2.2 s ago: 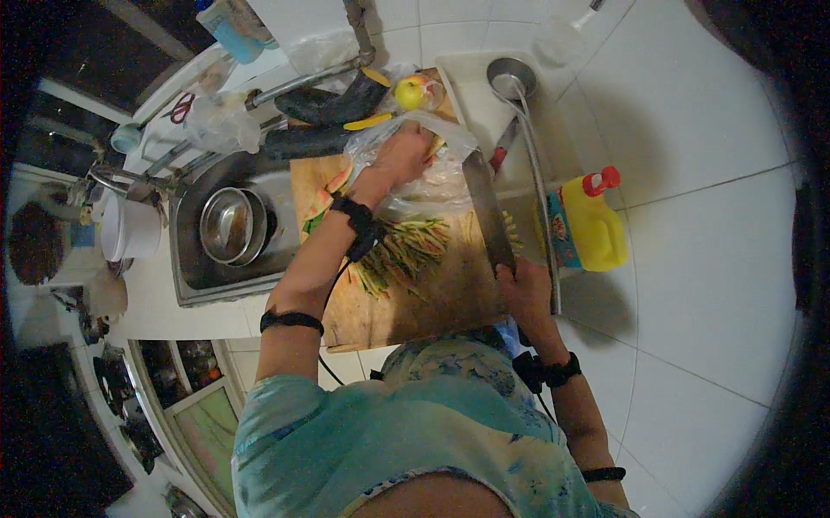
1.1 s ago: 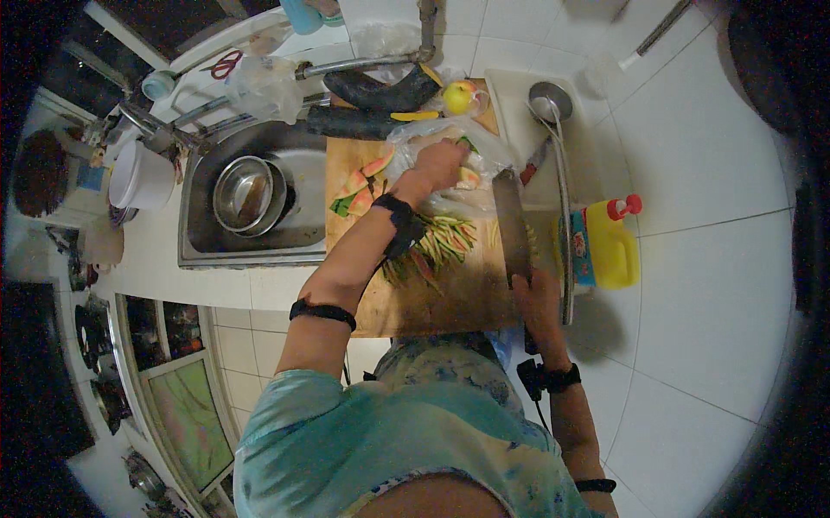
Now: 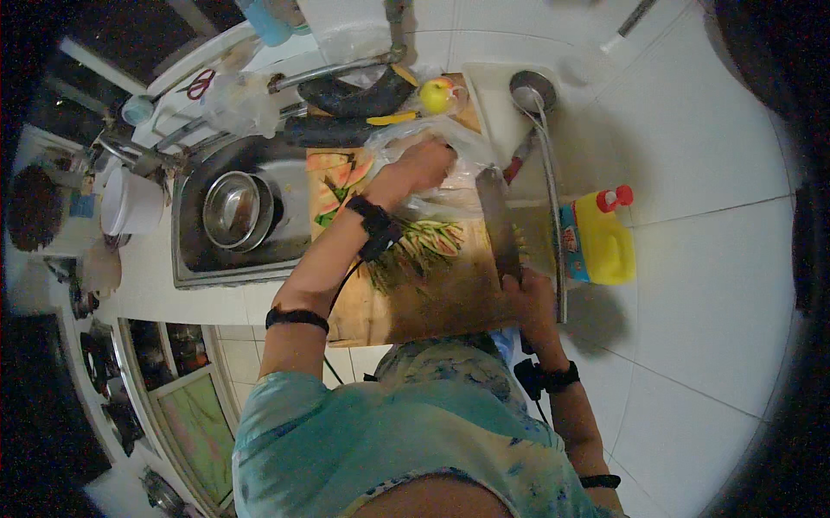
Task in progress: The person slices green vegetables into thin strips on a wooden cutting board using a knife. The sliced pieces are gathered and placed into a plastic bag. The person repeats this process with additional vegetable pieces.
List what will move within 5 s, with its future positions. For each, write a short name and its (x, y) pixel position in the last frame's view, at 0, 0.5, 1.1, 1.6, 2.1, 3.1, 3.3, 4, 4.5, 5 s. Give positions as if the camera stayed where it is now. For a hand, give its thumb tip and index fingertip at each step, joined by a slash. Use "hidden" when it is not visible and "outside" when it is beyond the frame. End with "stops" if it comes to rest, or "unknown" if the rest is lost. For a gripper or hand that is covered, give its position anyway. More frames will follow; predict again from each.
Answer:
steel cleaver with dark handle: (499, 233) (500, 234) (500, 234) (488, 253) (491, 234) (505, 238) (503, 236) (500, 238) stops
clear plastic food bag: (441, 175) (441, 175) (441, 175) (441, 175) (431, 161) (444, 170) (444, 172) (443, 171) (440, 173) (438, 176)
watermelon rind piece: (450, 148) (452, 151) (454, 162) (341, 178) (327, 182) stops
left hand: (436, 172)/(444, 167) (441, 156)/(444, 151) (428, 165)/(441, 155) (338, 188)/(345, 172) (403, 176)/(422, 158) (440, 158)/(441, 150) (436, 160)/(437, 155) (435, 162)/(435, 158) (441, 165)/(433, 155) (435, 177)/(424, 172)
right hand: (508, 280)/(516, 283) (505, 280)/(513, 283) (506, 277)/(515, 280) (501, 297)/(514, 300) (504, 289)/(517, 291) (503, 285)/(519, 288) (502, 283)/(519, 288) stops

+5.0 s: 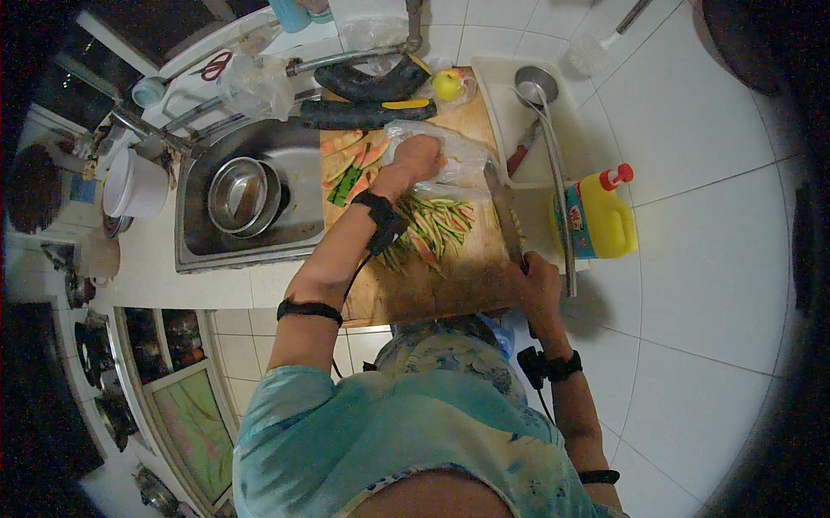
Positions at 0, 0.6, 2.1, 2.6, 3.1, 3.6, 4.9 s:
steel cleaver with dark handle: (506, 223) (505, 221) (499, 192) (499, 219) (452, 157) (455, 165) (492, 266)
clear plastic food bag: (450, 158) (442, 156) (434, 148) (453, 149) stops
left hand: (443, 163)/(432, 158) (418, 135)/(425, 128) (390, 116)/(387, 117) (355, 152)/(357, 147) (470, 223)/(483, 196) (459, 223)/(472, 178) (423, 259)/(392, 204)
right hand: (504, 263)/(525, 274) (506, 266)/(522, 268) (506, 229)/(512, 239) (513, 268)/(526, 269) (490, 198)/(492, 186) (491, 201)/(496, 196) (493, 308)/(488, 309)

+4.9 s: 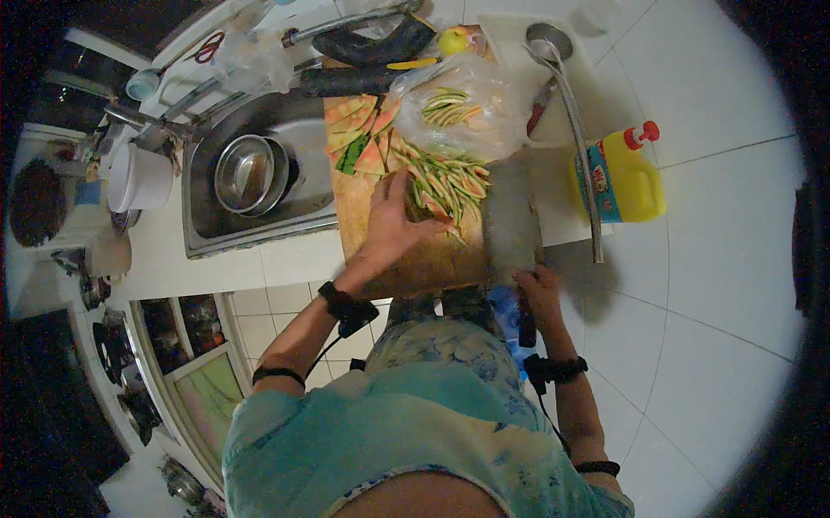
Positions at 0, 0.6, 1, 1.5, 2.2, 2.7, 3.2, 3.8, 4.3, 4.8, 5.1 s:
steel cleaver with dark handle: (514, 231) (470, 246) (484, 172) (518, 139) (537, 181) (521, 228) (531, 222) (533, 231) (499, 228) (516, 239) (491, 241)
bunch of sliced green strips: (445, 184) (440, 185) (449, 104) (475, 105) (460, 99) stops
bunch of sliced green strips: hidden hidden (443, 184) (443, 184) (443, 184) (428, 189) (429, 211) (433, 212) (431, 212) (428, 197) (438, 207)
left hand: (440, 225)/(405, 168) (447, 215)/(418, 163) (465, 126)/(435, 84) (465, 116)/(459, 88) (416, 141)/(419, 129) (429, 175)/(418, 161) (451, 177)/(443, 156) (437, 193)/(444, 182) (457, 182)/(468, 165) (387, 229)/(380, 172) (417, 230)/(415, 168)
right hand: (516, 276)/(510, 277) (479, 283)/(485, 296) (489, 209)/(497, 221) (523, 189)/(532, 193) (539, 238)/(553, 245) (518, 286)/(527, 285) (536, 279)/(543, 280) (527, 285)/(538, 285) (512, 290)/(517, 285) (518, 291)/(516, 292) (489, 291)/(489, 291)

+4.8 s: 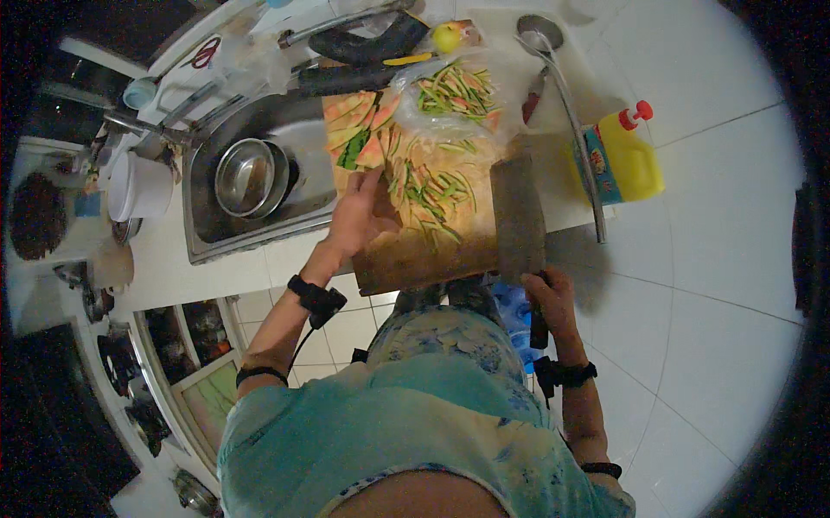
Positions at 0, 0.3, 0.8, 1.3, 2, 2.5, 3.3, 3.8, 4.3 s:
steel cleaver with dark handle: (520, 225) (495, 229) (483, 220) (507, 118) (522, 154) (504, 190) (516, 178) (525, 208) (524, 212)
bunch of sliced green strips: (431, 189) (441, 199) (448, 172) (472, 90) (465, 83) stops
small bunch of sliced green strips: hidden hidden hidden (457, 150) (457, 150) (451, 153) (466, 138) (471, 135) (455, 192)
left hand: (391, 223)/(381, 167) (421, 222)/(416, 161) (437, 196)/(430, 135) (449, 109)/(453, 78) (416, 136)/(408, 129) (433, 174)/(436, 151) (459, 164)/(459, 138) (475, 152)/(469, 123) (449, 211)/(453, 173)
right hand: (526, 277)/(524, 277) (496, 280)/(496, 280) (487, 262)/(489, 268) (512, 165)/(522, 170) (532, 205)/(542, 210) (522, 244)/(526, 237) (526, 228)/(534, 227) (531, 264)/(537, 261) (528, 269)/(531, 270)

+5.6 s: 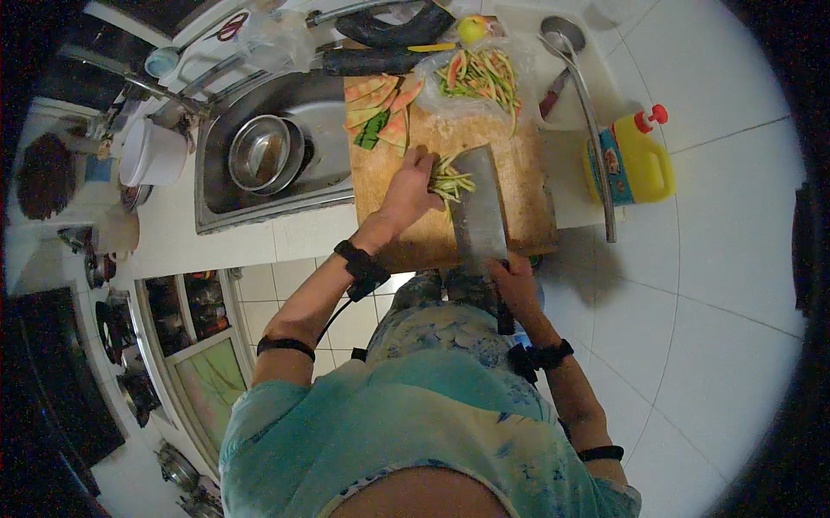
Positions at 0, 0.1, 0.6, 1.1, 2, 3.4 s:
steel cleaver with dark handle: (480, 216) (476, 214) (508, 130) (530, 108) (505, 134) (545, 119)
clear plastic food bag: (476, 79) (476, 79) (476, 79) (475, 80) (469, 106) (459, 97)
small bunch of sliced green strips: (450, 183) (451, 181) (482, 81) (493, 75) hidden hidden
left hand: (439, 203)/(436, 153) (444, 199)/(437, 156) (478, 95)/(466, 72) (459, 113)/(459, 94) (425, 85)/(418, 81) (475, 121)/(473, 105)
right hand: (488, 261)/(487, 263) (484, 262)/(484, 262) (516, 175)/(523, 164) (527, 155)/(539, 155) (515, 177)/(527, 175) (554, 166)/(560, 174)

